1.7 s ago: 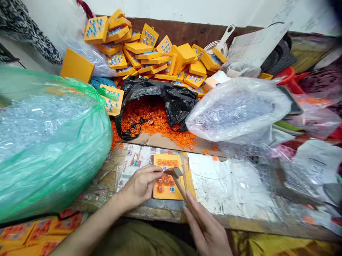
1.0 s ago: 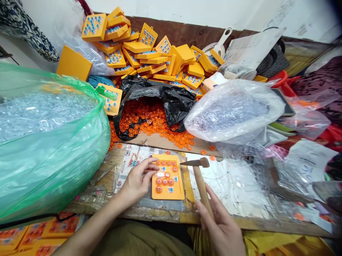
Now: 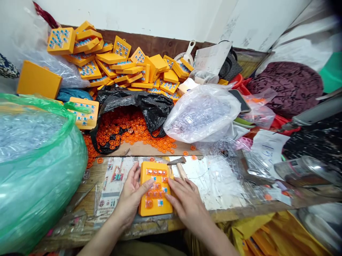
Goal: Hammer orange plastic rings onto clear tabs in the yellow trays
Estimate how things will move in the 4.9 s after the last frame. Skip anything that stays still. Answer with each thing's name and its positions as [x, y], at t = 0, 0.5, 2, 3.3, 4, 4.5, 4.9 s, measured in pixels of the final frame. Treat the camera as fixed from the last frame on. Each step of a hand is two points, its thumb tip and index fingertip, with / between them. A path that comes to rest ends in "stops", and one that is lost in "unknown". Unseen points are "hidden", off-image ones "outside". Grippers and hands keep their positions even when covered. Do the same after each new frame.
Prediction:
yellow plastic tray: [156, 188] [155, 192] [158, 193] [150, 184] [144, 189] [142, 188] [141, 185]
clear plastic cover: hidden hidden hidden [151, 183] [144, 188] [142, 188] [142, 185]
left hand: [153, 177]/[140, 162] [145, 182]/[148, 175] [150, 181]/[154, 175] [155, 201]/[148, 175] [145, 206]/[139, 176] [131, 182]/[138, 175] [134, 179]/[137, 171]
right hand: [171, 192]/[167, 180] [221, 155]/[219, 149] [217, 156]/[218, 157] [157, 195]/[167, 179] [178, 127]/[178, 120] [185, 122]/[190, 111] [159, 172]/[159, 170]

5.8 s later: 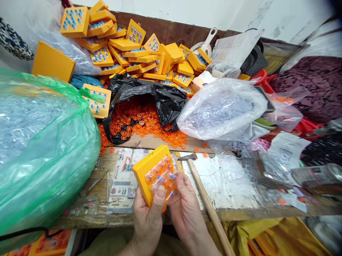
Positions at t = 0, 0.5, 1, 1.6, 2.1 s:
yellow plastic tray: [157, 178] [158, 181] [152, 182] [119, 187] [119, 186]
clear plastic cover: [161, 179] [164, 184] [155, 185] [120, 186] [119, 186]
left hand: [159, 184]/[154, 174] [166, 199]/[157, 183] [152, 187]/[150, 176] [116, 171]/[117, 164] [74, 127]/[69, 119]
right hand: [178, 173]/[177, 176] [180, 173]/[176, 166] [168, 177]/[162, 168] [132, 187]/[135, 171] [209, 185]/[209, 173]

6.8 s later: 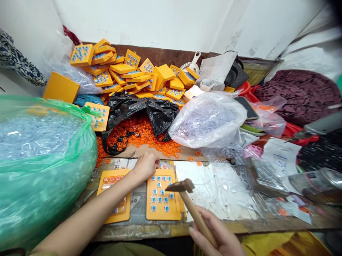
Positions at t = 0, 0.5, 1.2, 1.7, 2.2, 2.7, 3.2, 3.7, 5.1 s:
wooden-handled hammer: [194, 212] [185, 205] [173, 196] [184, 193] [196, 193] [185, 194] [176, 193] [195, 190] [177, 195]
orange plastic ring: [157, 163] [157, 175] [152, 177] stops
left hand: [155, 165]/[161, 167] [155, 174]/[160, 177] [153, 179]/[156, 163] [155, 173]/[154, 158] [157, 154]/[158, 159] [159, 178]/[161, 163] [157, 177]/[159, 162] [161, 151]/[164, 149] [156, 178]/[159, 158]

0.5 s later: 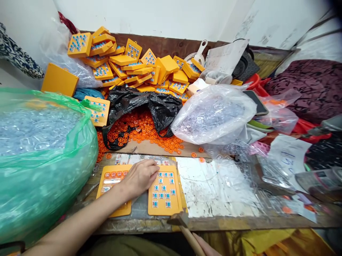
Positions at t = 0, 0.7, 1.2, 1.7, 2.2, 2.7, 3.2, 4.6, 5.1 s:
wooden-handled hammer: [187, 202] [175, 192] [186, 190] [198, 190] [187, 191] [178, 189] [197, 186] [178, 191] [198, 186]
left hand: [157, 170]/[161, 173] [154, 175]/[157, 159] [157, 169]/[155, 154] [158, 150]/[160, 154] [161, 173]/[163, 159] [158, 173]/[161, 158] [162, 147]/[166, 145] [157, 174]/[160, 154] [161, 147]/[165, 147]

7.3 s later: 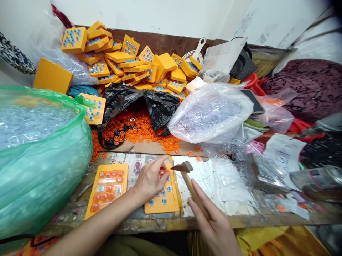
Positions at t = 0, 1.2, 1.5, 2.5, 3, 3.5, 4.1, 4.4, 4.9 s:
wooden-handled hammer: [192, 191] [200, 189] [196, 200] [203, 194] [203, 198] [189, 210] [198, 194] [201, 193] [190, 212]
orange plastic ring: hidden hidden hidden hidden [154, 160] [159, 183] [161, 187] stops
left hand: [166, 172]/[168, 157] [151, 150]/[155, 150] [166, 178]/[174, 165] [146, 143]/[146, 142] [154, 166]/[158, 160] [159, 186]/[161, 172] [153, 146]/[154, 145] [161, 149]/[158, 146] [153, 193]/[156, 181]
right hand: [191, 200]/[188, 181] [194, 194]/[204, 179] [193, 212]/[192, 192] [196, 198]/[205, 183] [195, 206]/[202, 188] [187, 224]/[183, 199] [192, 201]/[201, 184] [194, 198]/[205, 182] [187, 226]/[188, 204]

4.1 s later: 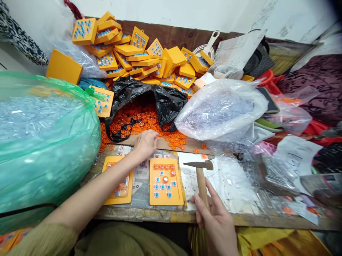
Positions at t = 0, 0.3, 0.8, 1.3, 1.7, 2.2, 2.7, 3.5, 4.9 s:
wooden-handled hammer: [203, 189] [205, 189] [194, 205] [184, 207] [178, 209] [192, 207] [200, 189] [194, 214] [205, 210]
left hand: [159, 140]/[160, 139] [166, 144]/[164, 141] [158, 185]/[161, 174] [156, 189]/[156, 175] [153, 189]/[156, 174] [154, 175]/[159, 168] [170, 143]/[171, 144] [161, 189]/[168, 176] [171, 183]/[177, 169]
right hand: [196, 196]/[206, 180] [199, 192]/[210, 179] [191, 218]/[192, 198] [188, 224]/[184, 199] [184, 227]/[178, 201] [189, 218]/[189, 195] [196, 195]/[205, 180] [193, 228]/[193, 204] [199, 221]/[202, 200]

